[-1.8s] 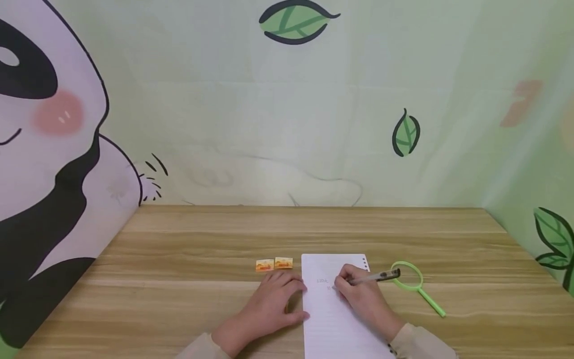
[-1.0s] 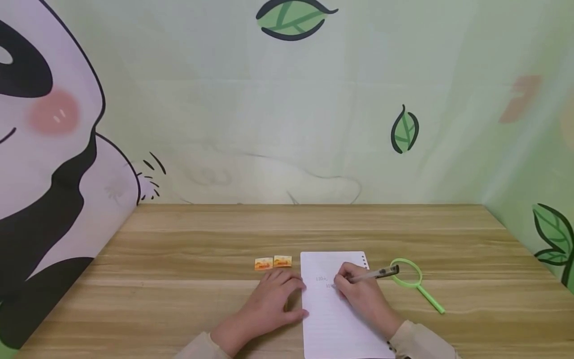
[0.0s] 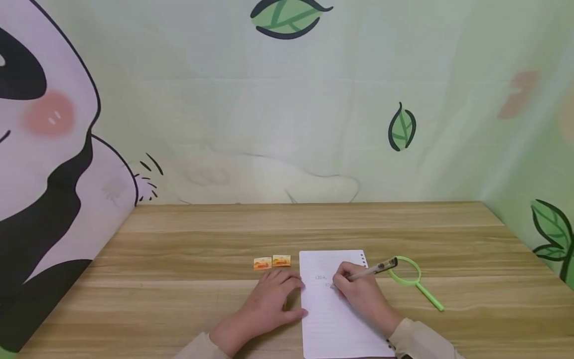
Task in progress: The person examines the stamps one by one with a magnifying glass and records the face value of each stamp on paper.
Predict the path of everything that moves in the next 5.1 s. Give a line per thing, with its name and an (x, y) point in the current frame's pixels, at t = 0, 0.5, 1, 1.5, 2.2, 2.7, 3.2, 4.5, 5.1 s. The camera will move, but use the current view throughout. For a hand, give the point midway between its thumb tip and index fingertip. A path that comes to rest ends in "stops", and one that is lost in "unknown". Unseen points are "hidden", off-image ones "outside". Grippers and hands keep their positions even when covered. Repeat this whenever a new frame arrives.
black and clear pen: (366, 273) (370, 270) (379, 271) (389, 270) (365, 288) (371, 286) (384, 279) (398, 315) (395, 314)
right hand: (329, 273) (329, 262) (336, 254) (343, 252) (356, 256) (363, 249) (367, 242) (368, 271) (372, 267)

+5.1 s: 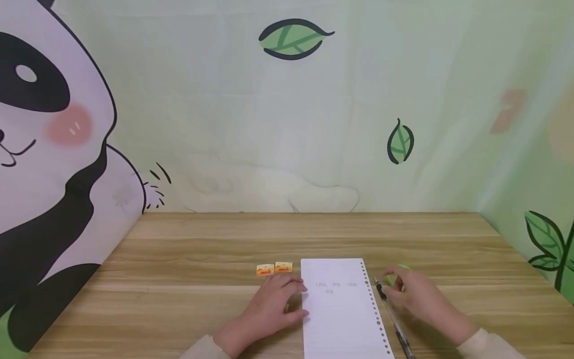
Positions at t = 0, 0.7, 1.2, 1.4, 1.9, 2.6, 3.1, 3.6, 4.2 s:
green magnifying glass: (401, 271) (401, 271) (401, 271) (419, 290) (415, 292) (392, 260) (350, 254) (310, 258) (281, 266)
left hand: (302, 292) (277, 267) (263, 261) (261, 261) (259, 264) stops
right hand: (372, 274) (394, 266) (406, 279) (408, 285) (411, 291) (391, 260) (353, 251) (317, 257) (293, 264)

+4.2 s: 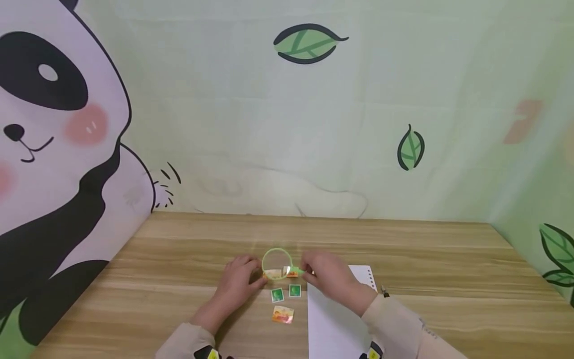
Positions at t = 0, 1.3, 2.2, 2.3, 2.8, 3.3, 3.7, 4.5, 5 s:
green magnifying glass: (292, 268) (294, 272) (345, 259) (353, 261) (392, 272) (426, 291) (434, 301) (431, 291) (431, 291)
left hand: (263, 267) (264, 267) (280, 270) (286, 274) (308, 299) (308, 307) (308, 307) unknown
right hand: (300, 268) (301, 270) (343, 262) (350, 263) (384, 275) (415, 297) (423, 305) (417, 294) (390, 295)

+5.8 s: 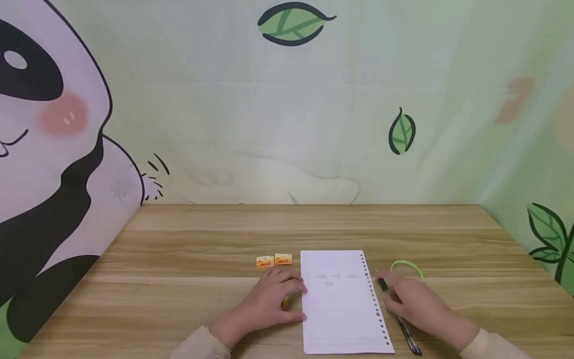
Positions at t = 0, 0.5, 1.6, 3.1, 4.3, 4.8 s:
black and clear pen: (398, 315) (391, 289) (348, 260) (372, 273) (378, 273) (378, 272)
right hand: (369, 277) (368, 265) (340, 252) (334, 263) (339, 269) (341, 271)

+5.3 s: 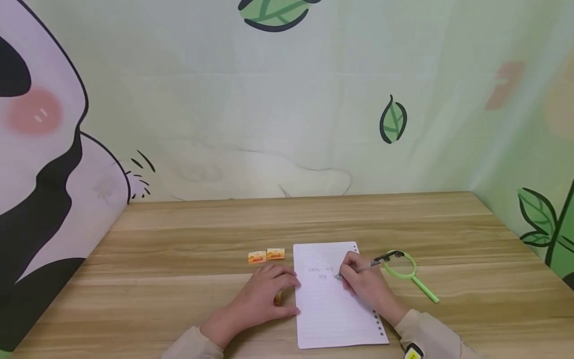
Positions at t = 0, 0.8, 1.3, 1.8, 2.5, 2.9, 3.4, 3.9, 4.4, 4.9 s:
black and clear pen: (370, 264) (372, 265) (371, 264) (373, 263) (376, 261) (376, 261) (376, 260) (375, 262) (377, 259) (383, 260)
right hand: (334, 264) (336, 262) (337, 263) (339, 262) (342, 260) (342, 261) (343, 261) (342, 261) (344, 261) (347, 255)

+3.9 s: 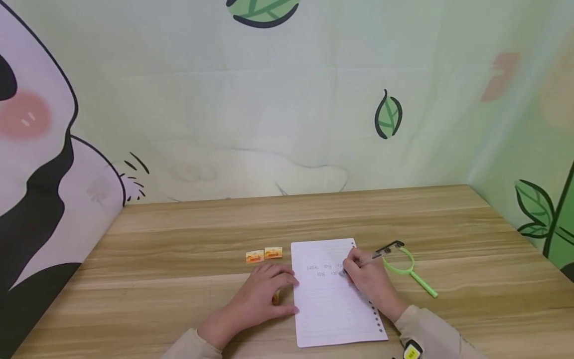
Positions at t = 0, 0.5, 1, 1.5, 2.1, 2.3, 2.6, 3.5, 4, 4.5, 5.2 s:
black and clear pen: (372, 258) (374, 256) (381, 257) (386, 250) (384, 247) (383, 246) (384, 250) (376, 279) (379, 278) (382, 271) (379, 281)
right hand: (339, 259) (342, 258) (344, 253) (343, 240) (340, 237) (341, 238) (342, 242) (354, 243) (361, 236) (360, 233) (358, 238)

